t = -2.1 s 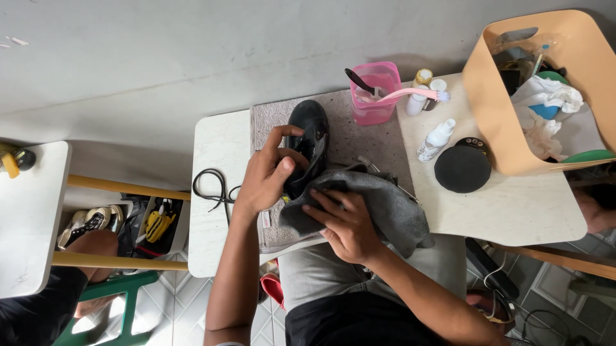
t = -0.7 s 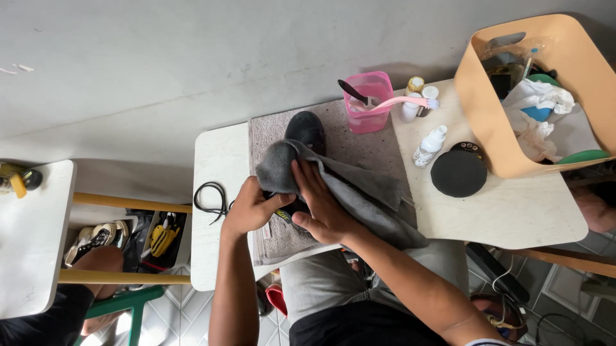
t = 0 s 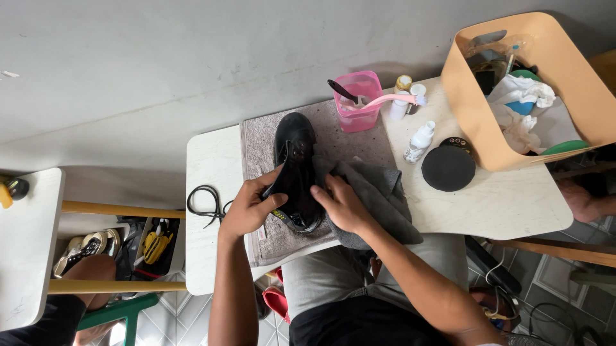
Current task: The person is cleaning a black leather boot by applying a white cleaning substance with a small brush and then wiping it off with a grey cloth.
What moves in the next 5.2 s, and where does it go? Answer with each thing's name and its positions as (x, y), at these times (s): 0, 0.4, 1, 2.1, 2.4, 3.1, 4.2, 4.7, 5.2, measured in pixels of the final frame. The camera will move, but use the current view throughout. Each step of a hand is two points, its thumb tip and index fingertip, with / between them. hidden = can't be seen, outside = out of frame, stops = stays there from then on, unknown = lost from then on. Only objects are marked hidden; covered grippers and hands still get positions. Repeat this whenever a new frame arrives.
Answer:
grey cloth: (373, 202) (368, 203) (361, 215) (362, 217) (353, 213) (371, 207) (341, 205) (360, 205) (344, 204)
left hand: (286, 193)/(298, 175) (280, 197)/(288, 184) (290, 187)/(299, 179) (293, 186)/(300, 171) (282, 181)/(296, 170) (284, 189)/(289, 172) (303, 227)/(277, 189) (313, 222)/(286, 199) (310, 217)/(289, 198)
right hand: (315, 188)/(314, 186) (323, 229)/(332, 238) (322, 244)/(309, 241) (326, 236)/(318, 227) (301, 242)/(293, 234) (329, 224)/(320, 204) (315, 238)/(297, 230) (315, 202)/(307, 180) (303, 204)/(289, 189)

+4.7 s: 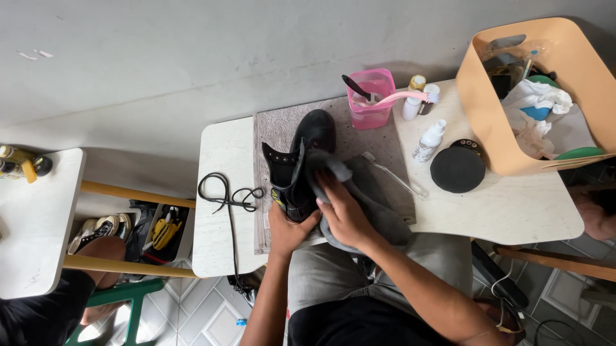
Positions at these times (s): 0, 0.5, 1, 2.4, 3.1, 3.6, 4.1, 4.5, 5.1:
black leather boot: (299, 165) (299, 158) (276, 172) (299, 185) (308, 182) (285, 166) (296, 146) (295, 146) (311, 143)
grey cloth: (364, 200) (348, 196) (376, 204) (346, 212) (342, 219) (479, 233) (554, 197) (532, 206) (532, 206)
left hand: (317, 215)/(291, 191) (314, 211)/(295, 191) (275, 207)/(263, 193) (296, 223)/(293, 203) (306, 222)/(277, 199) (283, 200)/(262, 186) (270, 169)/(265, 137) (267, 167)/(267, 141) (278, 125)/(288, 97)
right hand: (320, 194)/(313, 172) (307, 193)/(295, 178) (403, 181)/(405, 175) (357, 196)/(352, 183) (340, 207)/(333, 185) (555, 232)/(547, 209) (594, 224)/(578, 204) (533, 216)/(538, 206) (402, 206)/(404, 198)

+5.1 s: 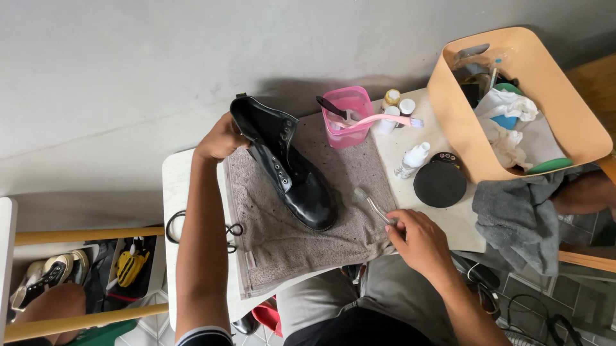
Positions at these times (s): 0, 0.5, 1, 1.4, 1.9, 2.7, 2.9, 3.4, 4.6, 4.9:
clear toothbrush: (378, 210) (390, 204) (380, 187) (365, 120) (345, 117) stops
left hand: (249, 150)/(256, 118) (270, 159)/(255, 137) (264, 158)/(263, 147) (268, 150)/(234, 142) (254, 156)/(233, 147) (252, 166)/(237, 136) (252, 165)/(238, 139) (253, 163)/(238, 141) (258, 160)/(245, 140) (260, 159)/(245, 136)
right hand: (389, 228)/(390, 218) (398, 218)/(397, 212) (401, 205)/(393, 196) (376, 141)/(376, 126) (310, 168)/(322, 156) (293, 143)/(289, 139) (277, 133)/(263, 117) (273, 142)/(256, 118) (268, 122)/(263, 115) (269, 117)/(276, 128)

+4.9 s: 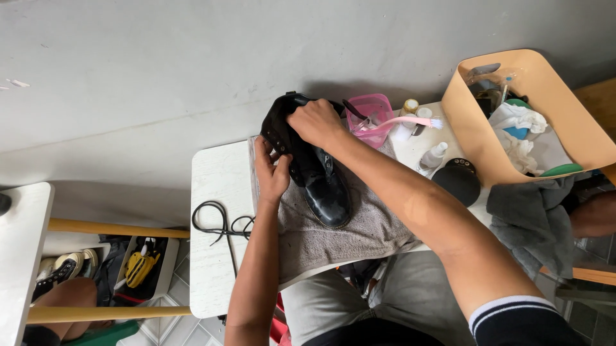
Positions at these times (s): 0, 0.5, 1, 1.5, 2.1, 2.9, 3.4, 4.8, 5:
clear toothbrush: (369, 122) (369, 122) (369, 122) (369, 122) (367, 125) (365, 130) (381, 136) (349, 207) (342, 200)
left hand: (287, 155)/(276, 133) (288, 146)/(277, 127) (289, 148)/(272, 128) (289, 148)/(272, 132) (303, 172)/(308, 150) (275, 164)/(275, 145) (284, 156)/(280, 145) (292, 167)/(284, 143) (292, 167)/(284, 143)
right hand: (299, 118)/(304, 128) (310, 146)/(312, 143) (317, 159)/(311, 140) (319, 226)/(325, 218) (358, 120)/(353, 102) (365, 134)/(365, 125) (388, 154)/(383, 149) (370, 212)/(366, 208) (362, 207)/(356, 204)

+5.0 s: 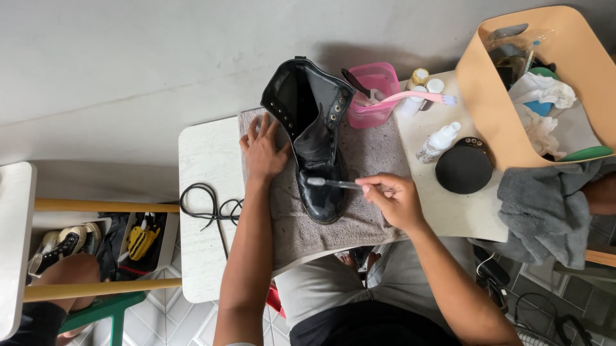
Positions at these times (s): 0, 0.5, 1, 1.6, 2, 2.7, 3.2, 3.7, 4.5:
clear toothbrush: (342, 184) (328, 184) (332, 184) (344, 197) (360, 196) (372, 187) (360, 195) (350, 179) (347, 168)
left hand: (289, 145)/(279, 118) (290, 145)/(280, 118) (291, 144)/(280, 118) (290, 144)/(280, 118) (289, 145)/(280, 119) (291, 144)/(282, 118) (291, 144)/(282, 118) (48, 294)/(47, 309) (98, 187)/(112, 192)
right hand: (363, 193)/(357, 189) (341, 187)/(335, 189) (347, 188)/(342, 188) (369, 192)/(362, 189) (383, 202)/(376, 200) (392, 193)/(388, 188) (386, 188)/(381, 184) (376, 178)/(369, 176) (373, 175)/(365, 169)

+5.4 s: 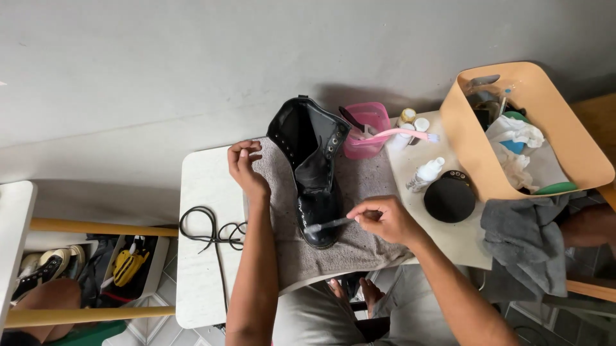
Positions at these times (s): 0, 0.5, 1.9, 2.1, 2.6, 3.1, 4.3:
clear toothbrush: (335, 223) (319, 233) (362, 237) (360, 232) (391, 171) (367, 133) (367, 133)
white spray bottle: (425, 175) (425, 175) (425, 175) (425, 175) (425, 175) (425, 175) (374, 258)
left hand: (243, 146)/(251, 140) (252, 142)/(267, 141) (258, 141)/(271, 142) (258, 140)/(272, 141) (258, 140)/(272, 141) (257, 140)/(271, 141) (252, 143)/(269, 143)
right hand: (358, 218)/(351, 217) (330, 219)/(339, 228) (384, 235)/(379, 235) (382, 227)/(376, 225) (410, 202)/(407, 185) (430, 194)/(468, 180) (364, 263)/(367, 242)

